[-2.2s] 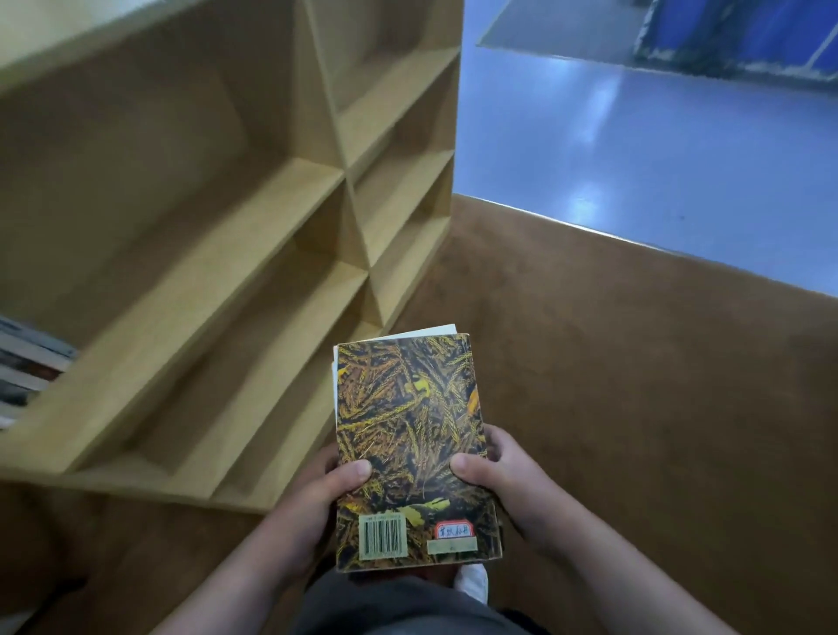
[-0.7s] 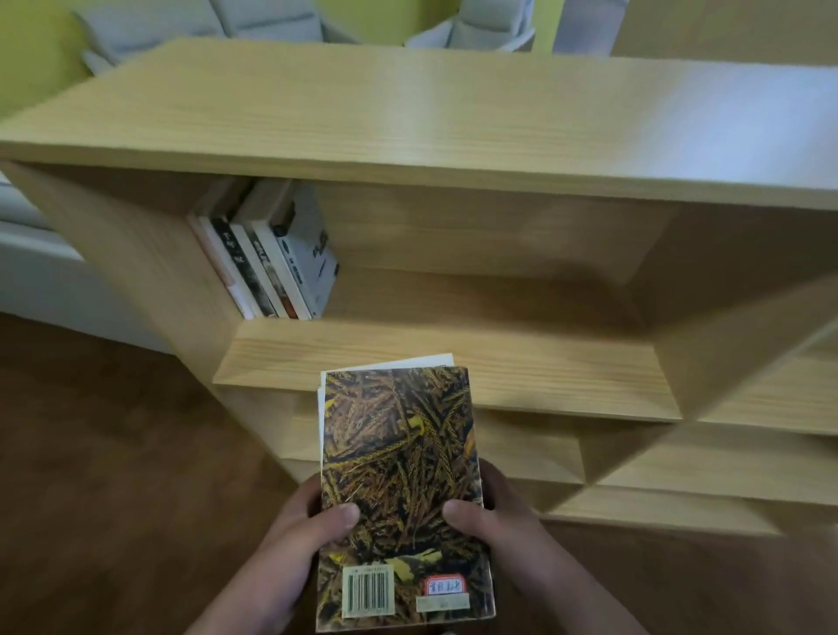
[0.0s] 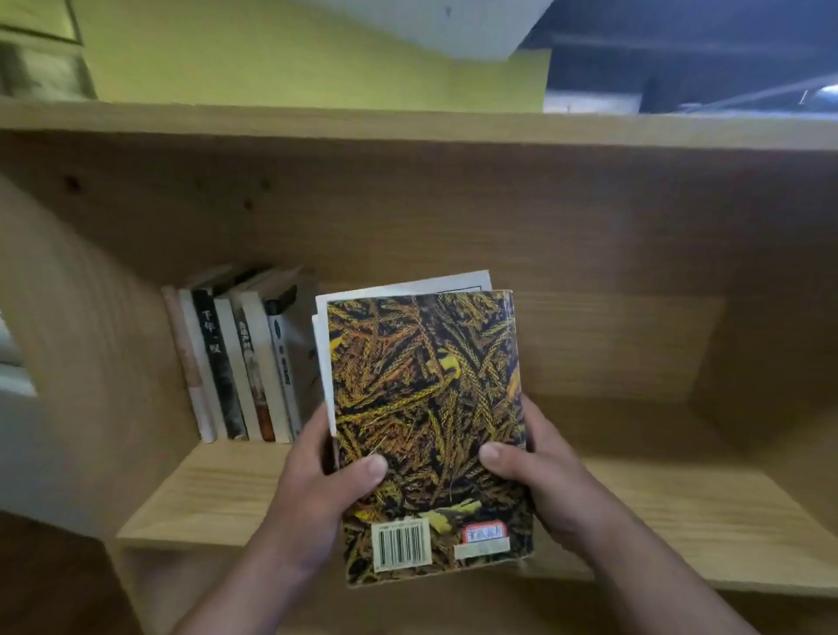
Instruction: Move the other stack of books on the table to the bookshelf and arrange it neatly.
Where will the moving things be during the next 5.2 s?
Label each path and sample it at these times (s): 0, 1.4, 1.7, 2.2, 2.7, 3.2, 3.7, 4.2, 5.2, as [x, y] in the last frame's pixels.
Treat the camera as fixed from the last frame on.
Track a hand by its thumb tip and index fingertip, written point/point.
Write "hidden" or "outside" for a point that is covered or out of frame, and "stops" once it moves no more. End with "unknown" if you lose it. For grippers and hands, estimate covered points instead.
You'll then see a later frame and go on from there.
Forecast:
dark book with golden straw pattern: [429, 432] [410, 425] [397, 421] [378, 386] [381, 382] [379, 381] [454, 354] [449, 363] [378, 387]
blue paperback: hidden [339, 448] [316, 453] [311, 410] [320, 405] stops
white book with QR codes: [406, 284] [323, 419] [303, 423] [299, 392] stops
thin red book: hidden [292, 439] [263, 454] [268, 411] [265, 355] stops
thin red book: hidden [333, 430] [312, 433] [308, 397] [314, 396] stops
book with white and blue spine: hidden [377, 418] [363, 416] [348, 386] stops
thin pale gray book: hidden [392, 417] [378, 416] [361, 386] stops
left hand: [397, 466]/[376, 395] [362, 408]/[302, 343] [357, 458]/[277, 329] [320, 461]/[309, 335] [345, 425]/[354, 351] [345, 425]/[354, 353] [377, 407]/[383, 358] [406, 349]/[407, 344] [341, 345]/[325, 288]
right hand: [477, 465]/[475, 383] [393, 420]/[393, 402] [360, 466]/[374, 387] [338, 442]/[355, 349] [348, 405]/[371, 337] [360, 411]/[367, 355] [486, 382]/[474, 363] [480, 355]/[461, 349] [368, 396]/[378, 346]

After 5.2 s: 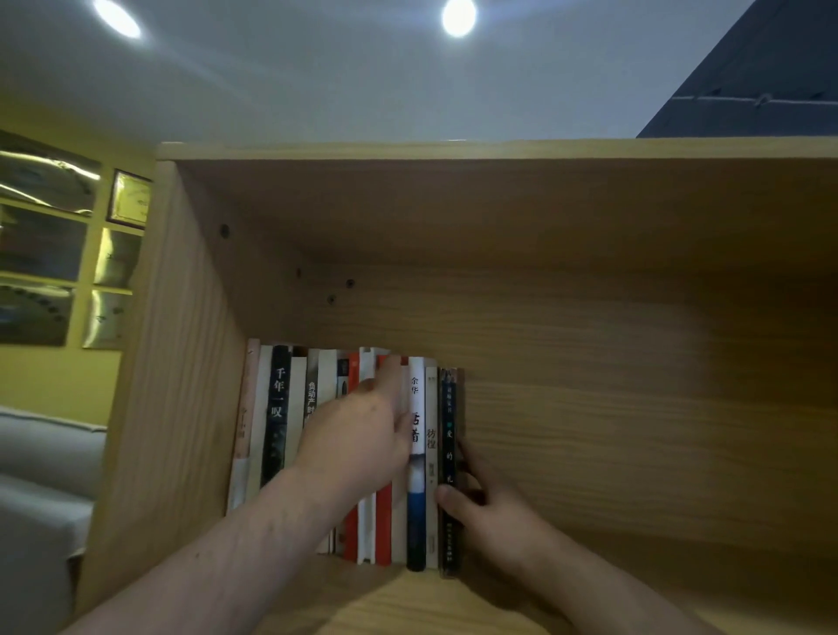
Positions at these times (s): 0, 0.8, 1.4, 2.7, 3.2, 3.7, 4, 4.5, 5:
blue paperback: [399, 465] [390, 473] [345, 501] [479, 469] [461, 472] [446, 477] stops
white book with QR codes: [367, 458] [367, 458] [367, 458] [367, 458] [376, 459] [377, 462] [364, 474] [292, 486] [439, 443]
left hand: [419, 403]/[409, 341] [406, 386]/[398, 338] [329, 430]/[331, 389] [377, 437]/[359, 387] [399, 435]/[379, 406] [391, 444]/[371, 390] [379, 469]/[365, 406] [271, 465]/[261, 410] [391, 422]/[393, 384]
right hand: [438, 482]/[449, 426] [408, 531]/[440, 428] [469, 459]/[461, 453] [467, 479]/[475, 448] [451, 494]/[467, 443] [450, 493]/[462, 440] [448, 492]/[457, 438] [431, 492]/[451, 435] [496, 431]/[469, 434]

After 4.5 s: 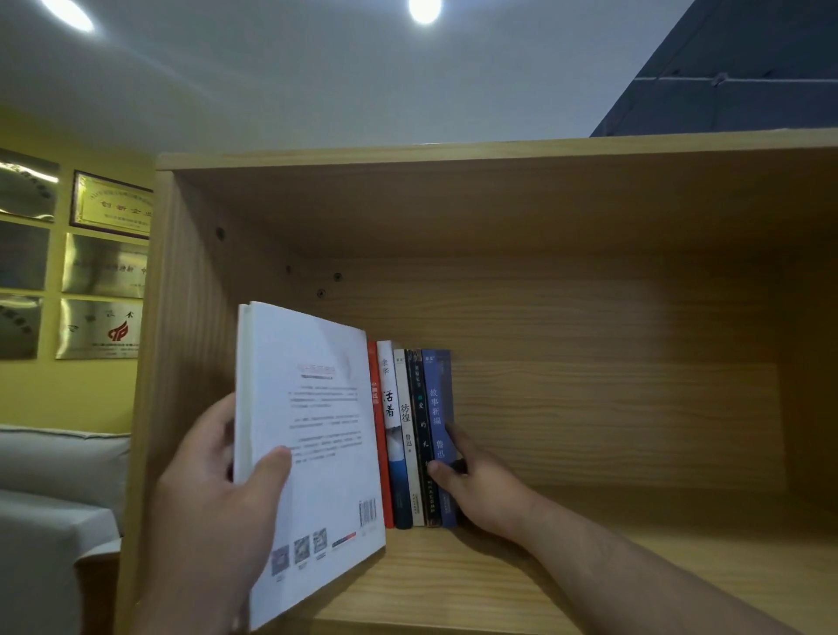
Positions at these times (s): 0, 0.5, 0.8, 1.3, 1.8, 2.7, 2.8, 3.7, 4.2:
white book with QR codes: [312, 452] [431, 411] [516, 370] [493, 407] [450, 440] [431, 456] stops
white book with black title: [326, 375] [326, 375] [326, 375] [326, 375] [326, 375] [326, 375] [326, 375] [266, 444] [282, 394]
left hand: [286, 442]/[275, 393] [388, 398]/[387, 365] [401, 394]/[408, 377] [390, 425]/[367, 388] [398, 479]/[329, 366] [340, 378]/[318, 325] [337, 375]/[319, 327] [299, 392]/[296, 373] [269, 342]/[254, 334]
right hand: [427, 460]/[442, 410] [481, 399]/[457, 405] [534, 387]/[534, 376] [493, 420]/[503, 397] [442, 461]/[445, 420] [352, 370]/[339, 320] [350, 367]/[342, 321] [348, 348]/[343, 321] [364, 288]/[359, 342]

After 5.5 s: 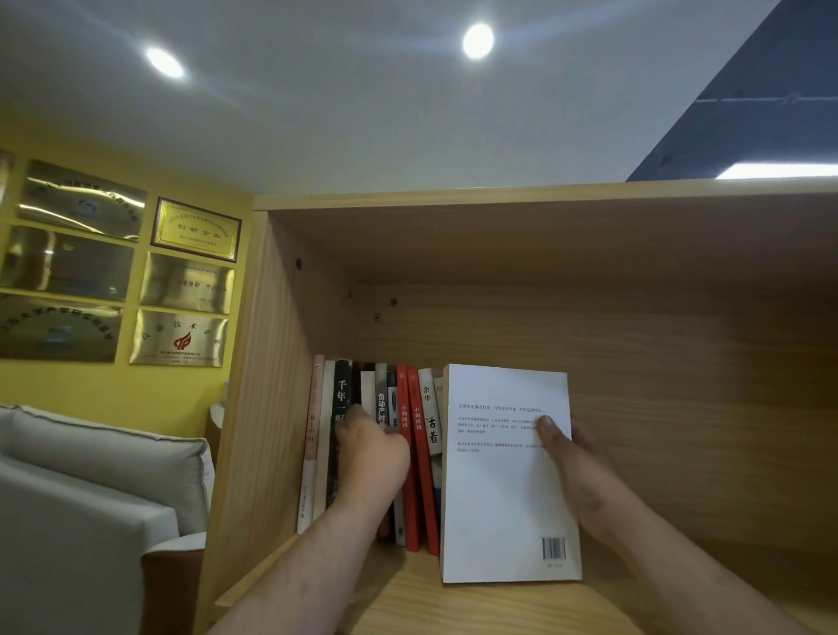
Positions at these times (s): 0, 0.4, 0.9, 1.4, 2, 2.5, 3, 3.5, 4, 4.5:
white book with black title: [509, 474] [561, 453] [570, 471] [514, 474] [502, 469] stops
orange and black book: [368, 406] [370, 459] [368, 466] [364, 467] [336, 471] [540, 464] [592, 446] [513, 474] stops
left hand: [390, 439]/[365, 407] [387, 424]/[377, 417] [395, 440]/[394, 423] [389, 435]/[385, 413] [337, 432]/[330, 400] [492, 409]/[504, 395] [435, 458]/[374, 400] [422, 456]/[348, 417] [413, 443]/[359, 415] [367, 453]/[329, 433]
right hand: [539, 415]/[526, 416] [602, 399]/[603, 400] [571, 423]/[581, 417] [483, 460]/[503, 448] [468, 458]/[479, 445] [564, 443]/[545, 429] [591, 450]/[598, 417] [506, 457]/[491, 448] [478, 515]/[502, 456] [482, 508]/[504, 456]

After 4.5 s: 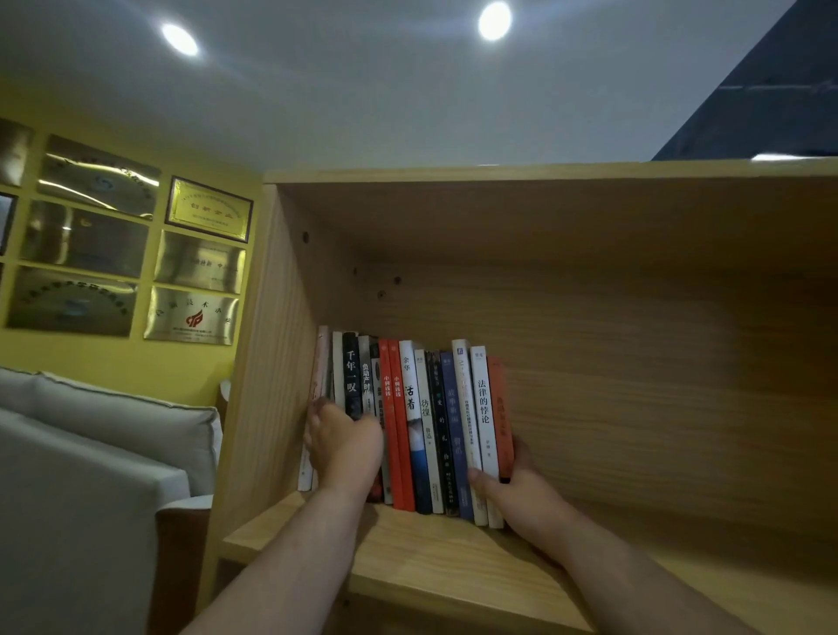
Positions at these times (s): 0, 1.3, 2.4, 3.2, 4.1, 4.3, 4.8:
cream book with leaf pattern: [338, 386] [345, 401] [611, 412] [505, 434] [492, 433] stops
left hand: [365, 418]/[330, 399] [349, 398]/[344, 400] [394, 405]/[347, 400] [403, 410]/[363, 379] [397, 416]/[319, 361] [406, 428]/[322, 374] [412, 458]/[362, 373]
right hand: [471, 471]/[496, 426] [472, 474]/[499, 426] [599, 451]/[597, 416] [492, 437]/[486, 432] [476, 437]/[480, 425] [471, 444]/[478, 426] [461, 465]/[476, 434]

